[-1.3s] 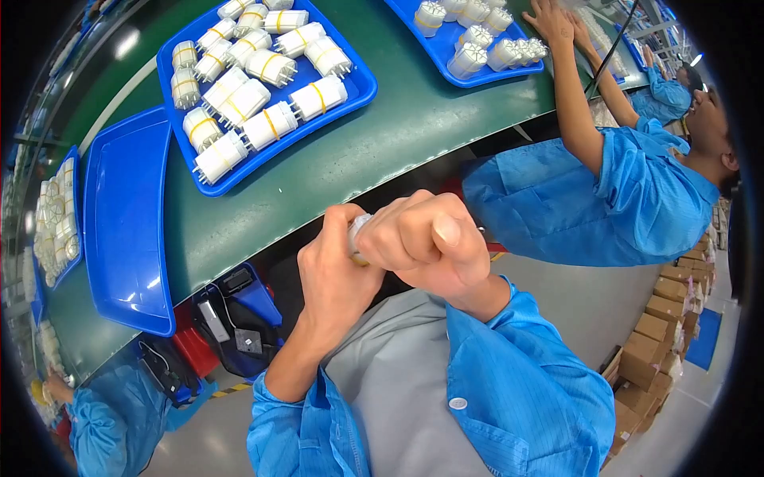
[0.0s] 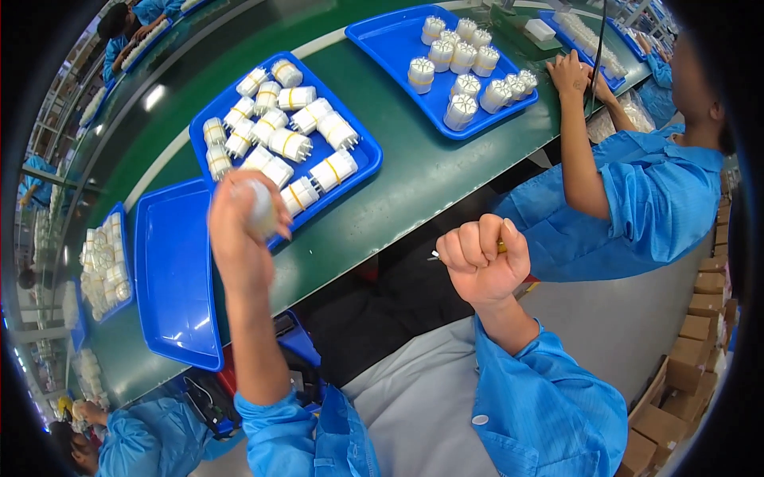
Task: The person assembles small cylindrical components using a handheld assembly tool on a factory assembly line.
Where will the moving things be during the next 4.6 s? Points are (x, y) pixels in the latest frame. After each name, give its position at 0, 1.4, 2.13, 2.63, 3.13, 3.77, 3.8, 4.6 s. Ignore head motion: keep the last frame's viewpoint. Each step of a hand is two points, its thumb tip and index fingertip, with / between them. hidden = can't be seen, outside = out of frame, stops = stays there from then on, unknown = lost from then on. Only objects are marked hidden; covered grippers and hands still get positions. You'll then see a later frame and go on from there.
yellow-handled pointed tool: (489, 248) (447, 166) (389, 277) (468, 263) (451, 274) (448, 274) (448, 274) (455, 287)
rubber-banded bundle of white components: (258, 209) (213, 109) stops
rubber-banded bundle of white components: (461, 111) (430, 146) (349, 262) (336, 287) (351, 298) (357, 295) (357, 295) (352, 298)
left hand: (240, 183)/(265, 186) (242, 177)/(216, 143) (373, 277)/(350, 221) (366, 295)/(359, 276) (381, 310)/(374, 294) (388, 304)/(377, 288) (388, 303)/(376, 288) (377, 299)/(357, 280)
right hand: (513, 223)/(495, 259) (419, 156)/(436, 131) (381, 240)/(359, 256) (522, 228)/(463, 281) (498, 248)/(443, 295) (480, 251)/(444, 294) (479, 252)/(444, 295) (486, 271)/(448, 305)

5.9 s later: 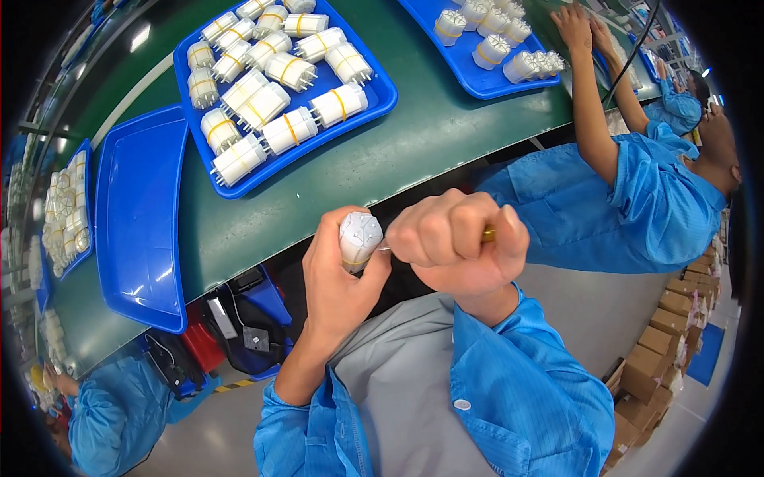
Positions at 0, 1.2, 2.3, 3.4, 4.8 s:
yellow-handled pointed tool: (485, 235) (483, 225) (485, 226) (487, 223) (438, 119)
rubber-banded bundle of white components: (359, 240) (327, 236) (342, 244) (293, 175) hidden
rubber-banded bundle of white components: (491, 51) (491, 51) (491, 51) (491, 51) (425, 110)
left hand: (385, 240)/(359, 219) (356, 235)/(332, 209) (370, 245)/(342, 215) (304, 179)/(292, 145) (250, 87)/(229, 57)
right hand: (512, 205)/(472, 253) (513, 195)/(476, 243) (515, 197)/(476, 244) (509, 199)/(481, 241) (419, 112)/(424, 80)

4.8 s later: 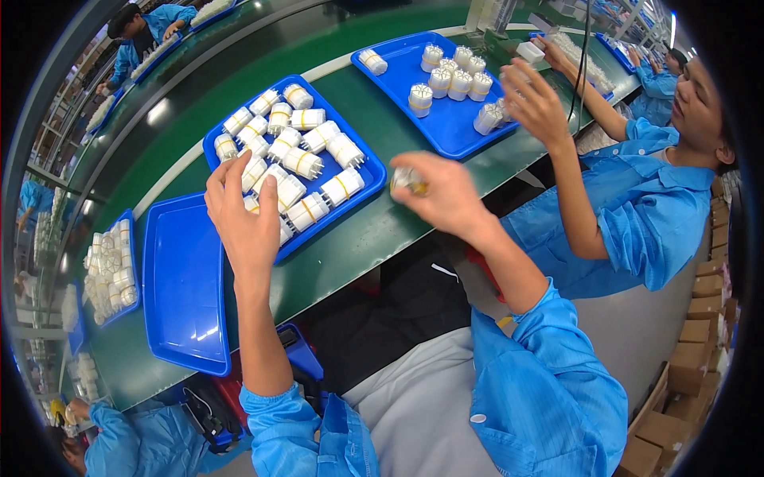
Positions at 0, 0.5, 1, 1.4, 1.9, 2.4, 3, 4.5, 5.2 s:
yellow-handled pointed tool: (419, 187) (443, 202) (481, 234) (489, 255) (484, 267) (451, 271) (464, 267) (456, 255) (461, 281)
rubber-banded bundle of white components: (406, 182) (402, 209) (355, 268) (372, 283) (376, 293) (376, 290) (374, 292) stops
left hand: (268, 181)/(248, 157) (378, 258)/(349, 208) (368, 278)/(371, 241) (412, 294)/(391, 271) (412, 297)/(389, 282) (403, 289)/(381, 274) (401, 293)/(376, 275) (397, 294)/(376, 273) (396, 298)/(372, 277)
right hand: (403, 184)/(402, 156) (405, 204)/(402, 188) (497, 200)/(470, 245) (518, 220)/(480, 276) (516, 242)/(475, 288) (463, 237)/(452, 284) (491, 238)/(460, 287) (460, 218)/(453, 273) (482, 259)/(457, 297)

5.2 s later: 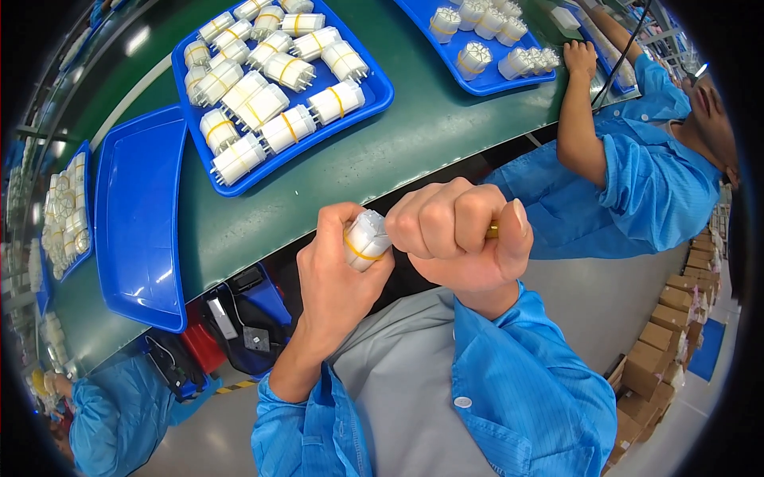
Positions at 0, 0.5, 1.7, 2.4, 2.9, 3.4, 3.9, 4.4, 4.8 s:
yellow-handled pointed tool: (491, 230) (500, 213) (493, 226) (500, 196) (494, 201) (521, 218) (496, 237) (501, 230) (514, 203)
rubber-banded bundle of white components: (366, 238) (364, 238) (361, 239) (340, 233) (335, 241) (351, 247) (357, 260) (362, 252) (361, 243)
left hand: (385, 241)/(359, 213) (389, 244)/(364, 213) (386, 240)/(358, 213) (368, 236)/(356, 207) (344, 244)/(355, 212) (383, 253)/(351, 209) (384, 260)/(368, 231) (385, 251)/(369, 225) (388, 243)/(371, 215)
right hand: (529, 205)/(476, 250) (525, 174)/(485, 232) (532, 202)/(479, 246) (529, 158)/(493, 216) (521, 164)/(487, 222) (555, 188)/(504, 238) (530, 219)/(482, 267) (522, 200)/(487, 255) (481, 175)/(462, 237)

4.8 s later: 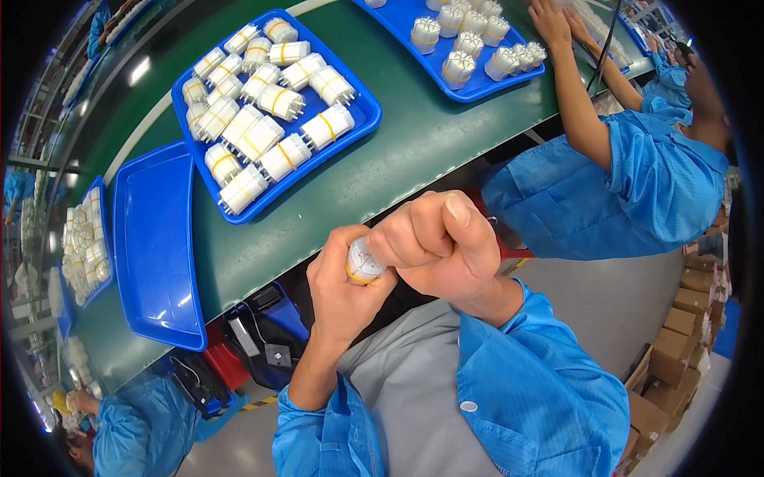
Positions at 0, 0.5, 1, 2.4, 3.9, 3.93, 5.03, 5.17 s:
yellow-handled pointed tool: (498, 216) (512, 189) (465, 71) (533, 185) (507, 214) (504, 215) (482, 202) (512, 197)
rubber-banded bundle of white components: (365, 260) (308, 95) (305, 105) stops
rubber-banded bundle of white components: (457, 69) (457, 69) (458, 66) (356, 222) (374, 238) (374, 238) (369, 235) (356, 237)
left hand: (390, 259)/(371, 235) (316, 110)/(302, 76) (311, 106)/(304, 76) (397, 229)/(383, 206) (404, 241)/(377, 222) (405, 241)/(377, 222) (394, 236)/(365, 218) (387, 237)/(367, 217)
right hand: (460, 194)/(450, 253) (526, 152)/(500, 195) (445, 68)/(463, 52) (576, 141)/(520, 211) (545, 175)/(493, 238) (546, 180)/(491, 241) (506, 159)/(475, 228) (540, 160)/(499, 222)

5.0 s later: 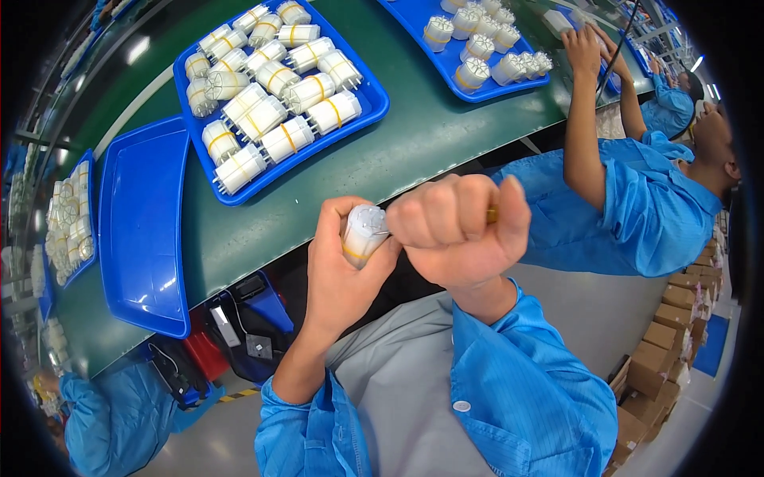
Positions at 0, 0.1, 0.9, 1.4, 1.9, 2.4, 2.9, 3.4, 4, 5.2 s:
yellow-handled pointed tool: (489, 215) (518, 213) (519, 219) (485, 230) (494, 234) (490, 219) (486, 206) (482, 124) (476, 75) (537, 182)
rubber-banded bundle of white components: (364, 234) (351, 235) (357, 248) (361, 256) (361, 256) (364, 260) (363, 239) (241, 49) (261, 36) (264, 32)
rubber-banded bundle of white components: (472, 74) (472, 74) (472, 74) (472, 74) (472, 74) (472, 74) (472, 74) (472, 74) (469, 70) (385, 196)
left hand: (390, 237)/(361, 216) (385, 239)/(364, 216) (391, 257)/(367, 224) (389, 258)/(369, 230) (390, 257)/(370, 232) (392, 257)/(370, 234) (388, 245)/(368, 216) (253, 55)/(232, 30) (252, 52)/(249, 25) (407, 203)/(397, 181)
right hand: (519, 175)/(478, 240) (550, 180)/(502, 235) (551, 187)/(505, 242) (508, 196)/(477, 257) (515, 199)/(484, 260) (496, 194)/(475, 253) (497, 161)/(479, 225) (512, 151)/(498, 193) (456, 69)/(478, 65) (581, 154)/(524, 203)

